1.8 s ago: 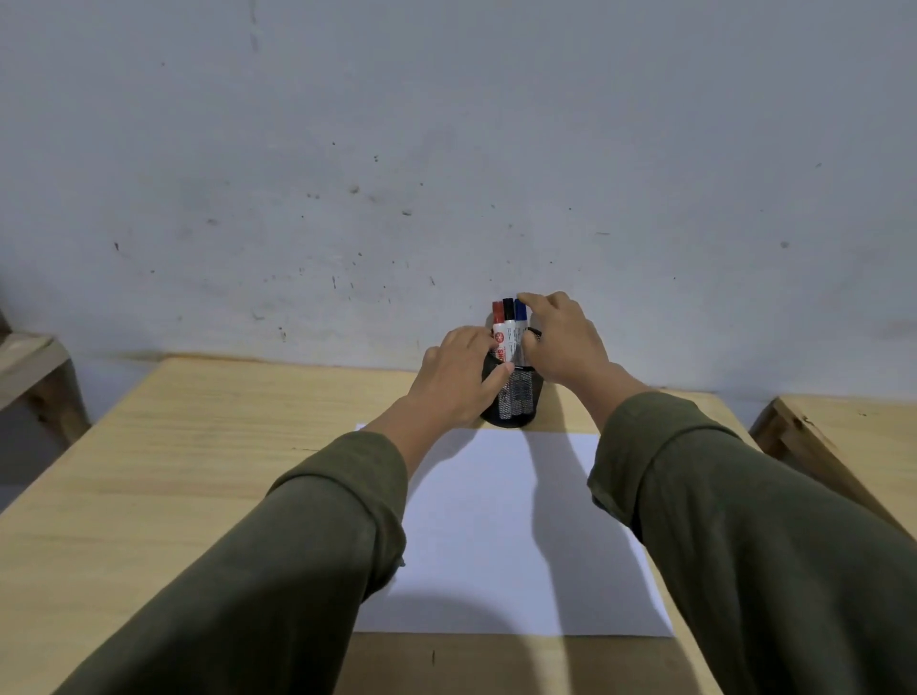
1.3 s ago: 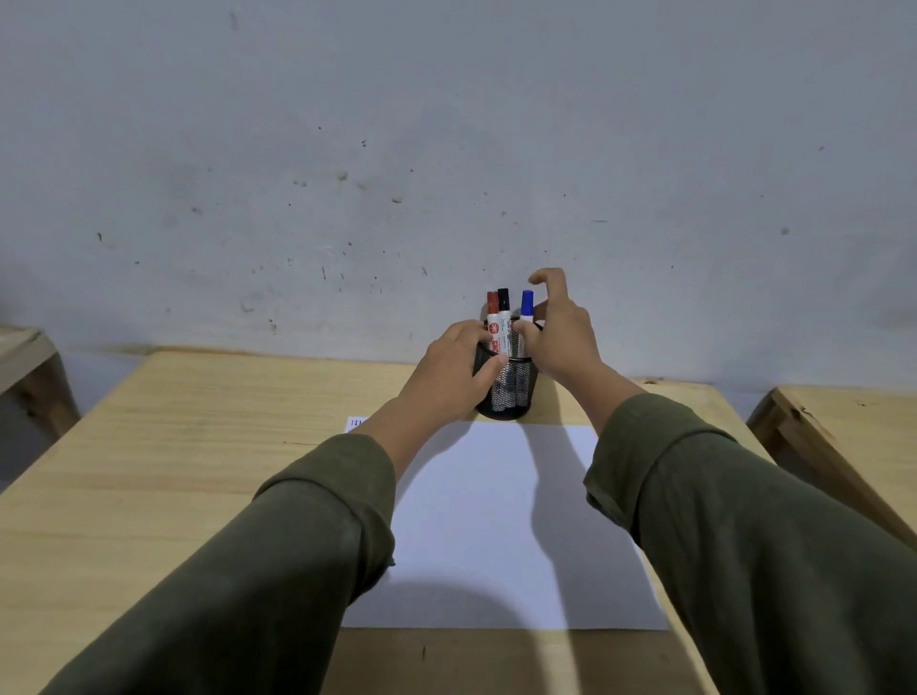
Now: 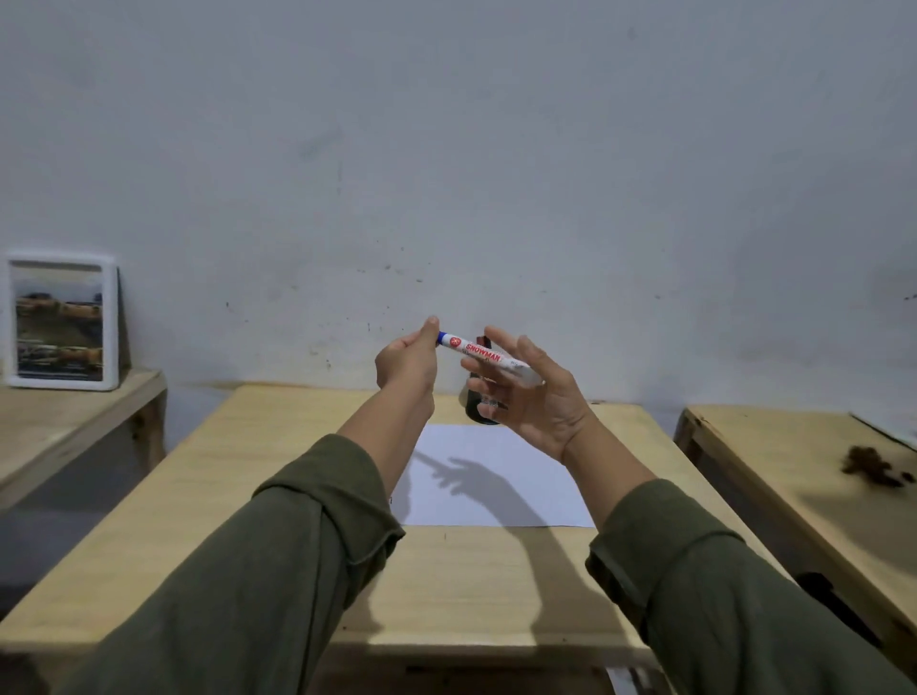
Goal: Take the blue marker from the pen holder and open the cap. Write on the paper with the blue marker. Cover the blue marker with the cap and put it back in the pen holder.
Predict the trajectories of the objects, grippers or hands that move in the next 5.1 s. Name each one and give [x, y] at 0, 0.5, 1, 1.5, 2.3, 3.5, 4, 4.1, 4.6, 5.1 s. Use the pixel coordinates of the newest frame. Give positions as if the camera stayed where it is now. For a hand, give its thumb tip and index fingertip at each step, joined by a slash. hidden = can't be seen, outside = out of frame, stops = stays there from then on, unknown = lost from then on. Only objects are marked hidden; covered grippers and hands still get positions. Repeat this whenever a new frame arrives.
blue marker: [487, 357] [525, 358] [509, 370] [459, 402] [444, 459] [419, 476] [426, 472] [430, 469] [460, 444] [479, 419]
blue marker cap: [438, 338] [466, 337] [452, 350] [373, 400] [347, 463] [347, 463] [347, 463] [347, 463] [367, 450] [412, 418]
left hand: [435, 316]/[437, 336] [460, 330]/[473, 323] [444, 339]/[455, 332] [371, 378]/[374, 385] [359, 473]/[341, 448] [368, 519]/[339, 465] [362, 498]/[331, 461] [346, 477]/[325, 450] [364, 439]/[369, 437] [405, 404]/[407, 413]
right hand: [504, 340]/[476, 335] [505, 338]/[490, 341] [487, 349]/[471, 350] [435, 393]/[425, 385] [407, 463]/[404, 454] [384, 480]/[380, 484] [394, 472]/[391, 478] [398, 464]/[395, 468] [431, 436]/[420, 432] [447, 415]/[439, 411]

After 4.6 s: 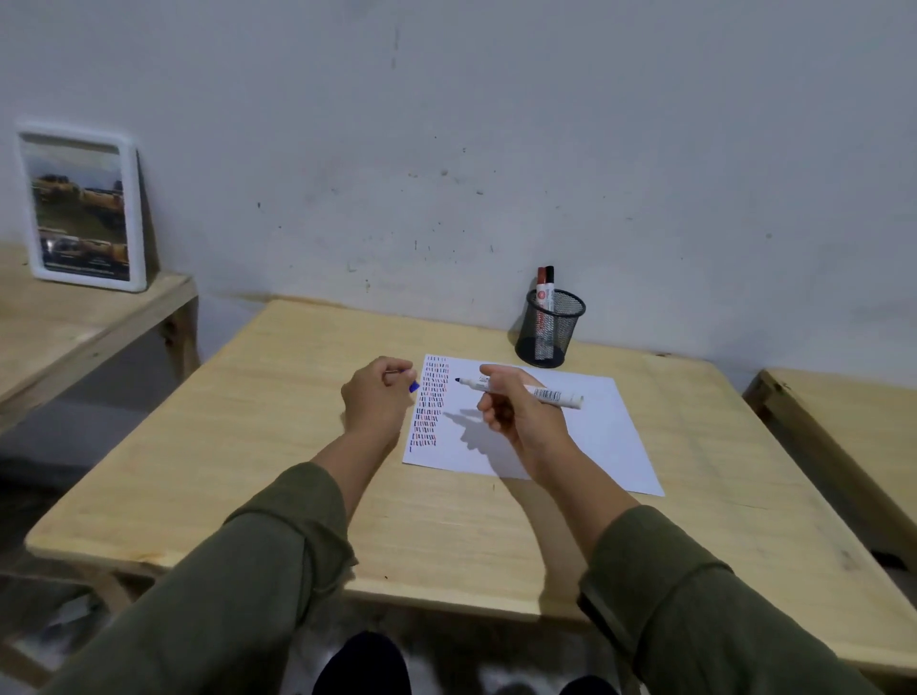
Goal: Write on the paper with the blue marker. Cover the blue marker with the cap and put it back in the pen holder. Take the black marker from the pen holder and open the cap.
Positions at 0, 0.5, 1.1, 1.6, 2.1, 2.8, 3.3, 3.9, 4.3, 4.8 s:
blue marker: [523, 393] [558, 367] [575, 368] [588, 369] [570, 344] [585, 260] [567, 290] [563, 295] stops
blue marker cap: [413, 385] [468, 356] [500, 355] [509, 349] [530, 294] [601, 228] [565, 267] [554, 273] stops
black marker: [549, 312] [549, 312] [549, 312] [549, 312] [549, 312] [549, 312] [549, 312] [557, 312] [573, 276] [582, 336]
black marker cap: [550, 274] [550, 274] [550, 274] [550, 274] [550, 274] [550, 274] [550, 274] [558, 276] [591, 243] [566, 276]
left hand: [409, 373]/[416, 372] [460, 339]/[462, 350] [493, 330]/[491, 353] [502, 336]/[504, 342] [522, 282]/[525, 282] [554, 298]/[533, 282] [553, 306]/[531, 288] [553, 307]/[528, 289] [546, 287]/[525, 280] [564, 259]/[573, 252]
right hand: [489, 379]/[477, 374] [513, 358]/[505, 353] [524, 359]/[513, 356] [532, 350]/[522, 345] [555, 332]/[553, 327] [577, 271]/[600, 212] [557, 303]/[556, 256] [552, 293]/[553, 265] [579, 256]/[606, 227] [570, 285]/[573, 263]

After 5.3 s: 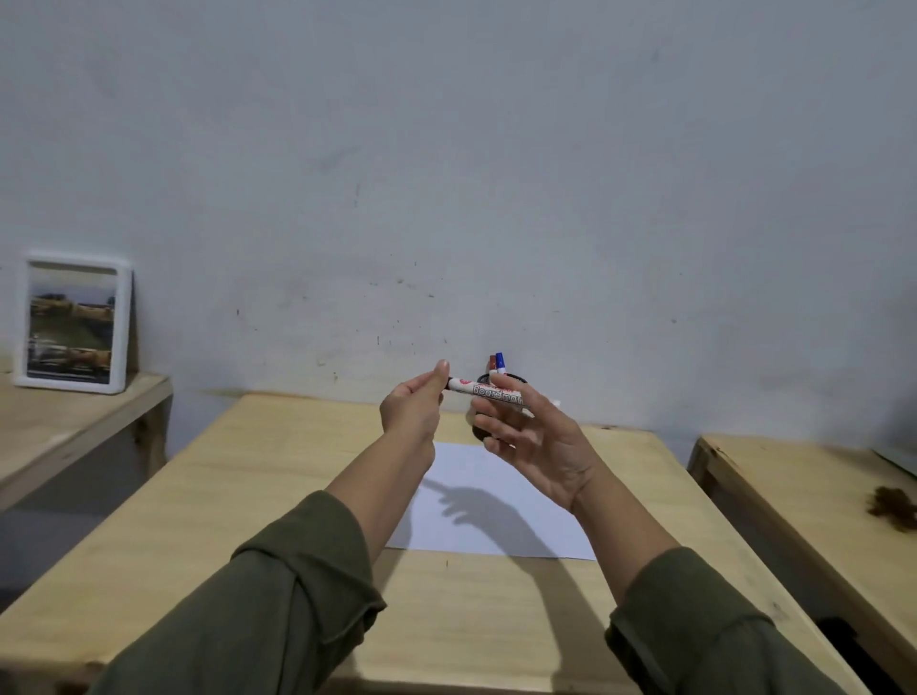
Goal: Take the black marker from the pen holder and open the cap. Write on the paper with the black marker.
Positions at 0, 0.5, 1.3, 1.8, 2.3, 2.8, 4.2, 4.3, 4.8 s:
black marker: [499, 394] [503, 394] [481, 409] [469, 398] [453, 413] [450, 437] [423, 500] stops
black marker cap: [444, 383] [446, 372] [427, 392] [419, 377] [395, 390] [348, 442] [352, 488] stops
left hand: [451, 359]/[446, 377] [444, 368]/[452, 353] [420, 383]/[427, 378] [422, 377]/[433, 359] [398, 382]/[408, 385] [360, 443]/[357, 444] [367, 530]/[333, 484] stops
right hand: [512, 384]/[484, 381] [497, 378]/[481, 377] [473, 393]/[461, 394] [474, 382]/[457, 382] [447, 398]/[435, 397] [448, 425]/[433, 423] [396, 511]/[390, 518] stops

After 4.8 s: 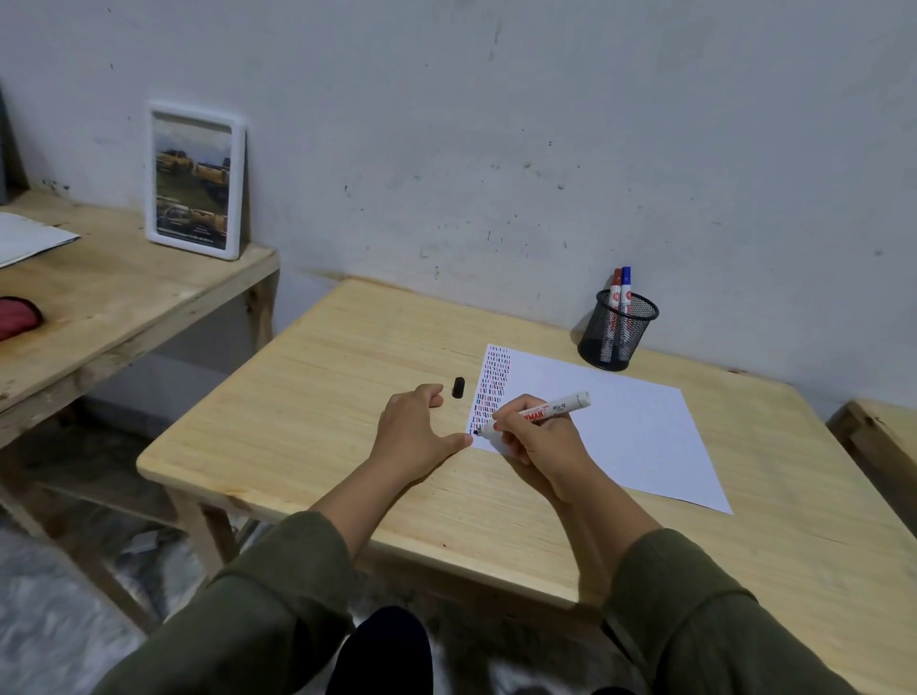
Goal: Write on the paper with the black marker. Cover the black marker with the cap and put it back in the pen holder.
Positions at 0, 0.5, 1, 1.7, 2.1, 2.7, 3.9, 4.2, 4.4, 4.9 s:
black marker: [537, 413] [549, 405] [602, 373] [675, 356] [684, 351] [646, 346] [644, 283] [635, 306] [632, 314] [626, 313]
black marker cap: [458, 387] [458, 387] [512, 352] [590, 332] [604, 325] [601, 307] [653, 252] [642, 270] [640, 278] [629, 278]
left hand: [470, 432]/[436, 378] [459, 400]/[448, 366] [507, 346]/[513, 336] [586, 316]/[592, 325] [601, 311]/[601, 312] [587, 298]/[600, 291] [612, 305]/[595, 294] stops
right hand: [501, 421]/[497, 425] [511, 401]/[503, 392] [564, 362]/[558, 351] [625, 341]/[617, 336] [633, 333]/[624, 336] [620, 354]/[611, 314] [639, 278]/[649, 234] [628, 296]/[634, 258] [630, 296]/[633, 265] [627, 295]/[622, 274]

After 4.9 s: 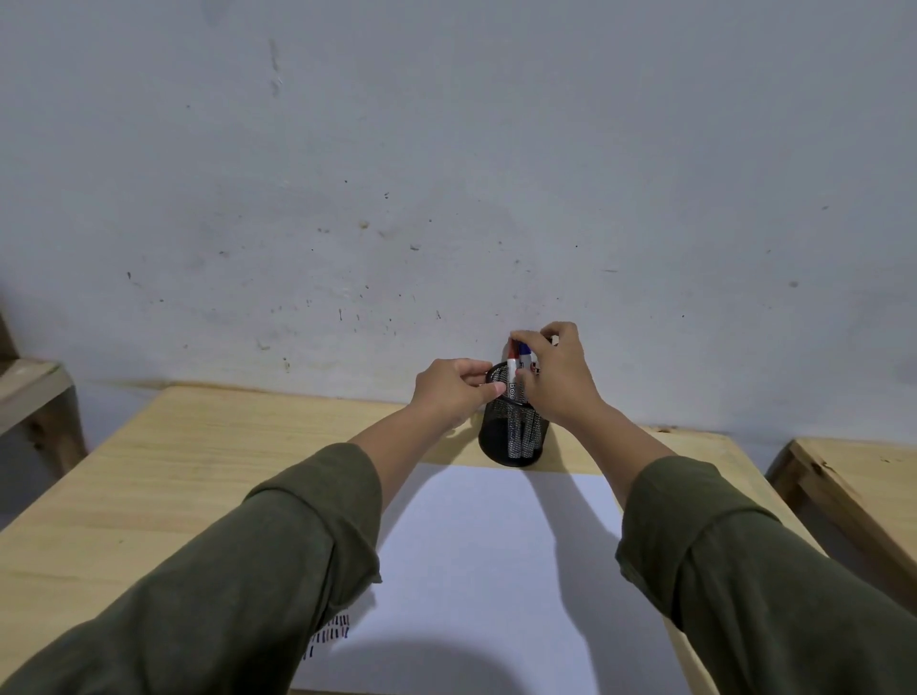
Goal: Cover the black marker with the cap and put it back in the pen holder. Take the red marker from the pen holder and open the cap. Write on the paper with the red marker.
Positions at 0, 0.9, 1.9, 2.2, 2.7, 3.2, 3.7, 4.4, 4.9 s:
black marker cap: [521, 349] [495, 353] stops
red marker: [513, 397] [529, 400] [492, 514] [525, 626] [502, 653] [436, 687] [400, 645] [382, 649] [386, 641]
red marker cap: [513, 350] [520, 356] [370, 457] [387, 508] [372, 548] [263, 603] [273, 625] stops
left hand: [503, 387]/[489, 367] [505, 385]/[486, 372] [393, 389]/[392, 425] [381, 484]/[406, 483] [369, 493]/[384, 510] [278, 592]/[278, 585] [296, 653]/[282, 584] [295, 666]/[282, 587] [296, 667]/[279, 585]
right hand: [524, 368]/[515, 341] [511, 372]/[513, 344] [537, 532]/[485, 451] [501, 523]/[459, 528] [465, 563]/[424, 568] [418, 604]/[385, 597] [357, 617]/[350, 615] [344, 623]/[339, 657] [346, 627]/[337, 640]

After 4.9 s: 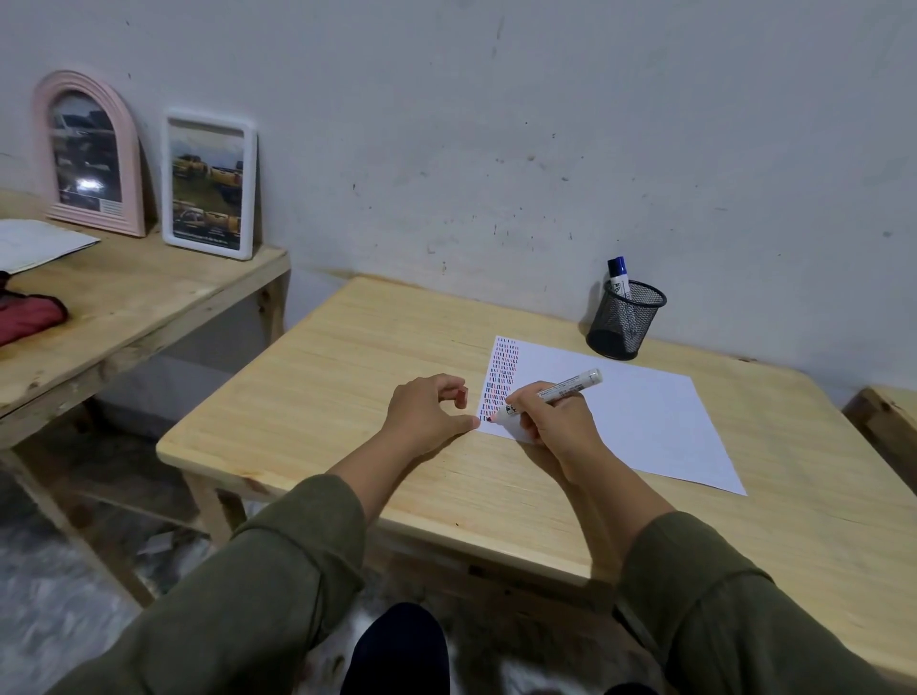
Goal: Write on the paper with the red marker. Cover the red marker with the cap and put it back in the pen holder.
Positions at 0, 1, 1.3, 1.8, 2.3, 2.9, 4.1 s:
red marker: [549, 396] [653, 333] [661, 322] [667, 314] [644, 323] [655, 246] [618, 304]
red marker cap: [461, 398] [557, 318] [583, 310] [592, 291] [625, 264] [666, 206] [610, 269]
left hand: [480, 417]/[463, 381] [552, 304]/[558, 312] [582, 292]/[588, 307] [586, 280]/[594, 288] [618, 257]/[628, 260] [616, 276]/[587, 272] [612, 285]/[601, 283]
right hand: [516, 396]/[508, 404] [615, 318]/[602, 317] [623, 309]/[611, 309] [627, 289]/[608, 287] [644, 291]/[628, 281] [660, 229]/[670, 185] [637, 279]/[642, 239]

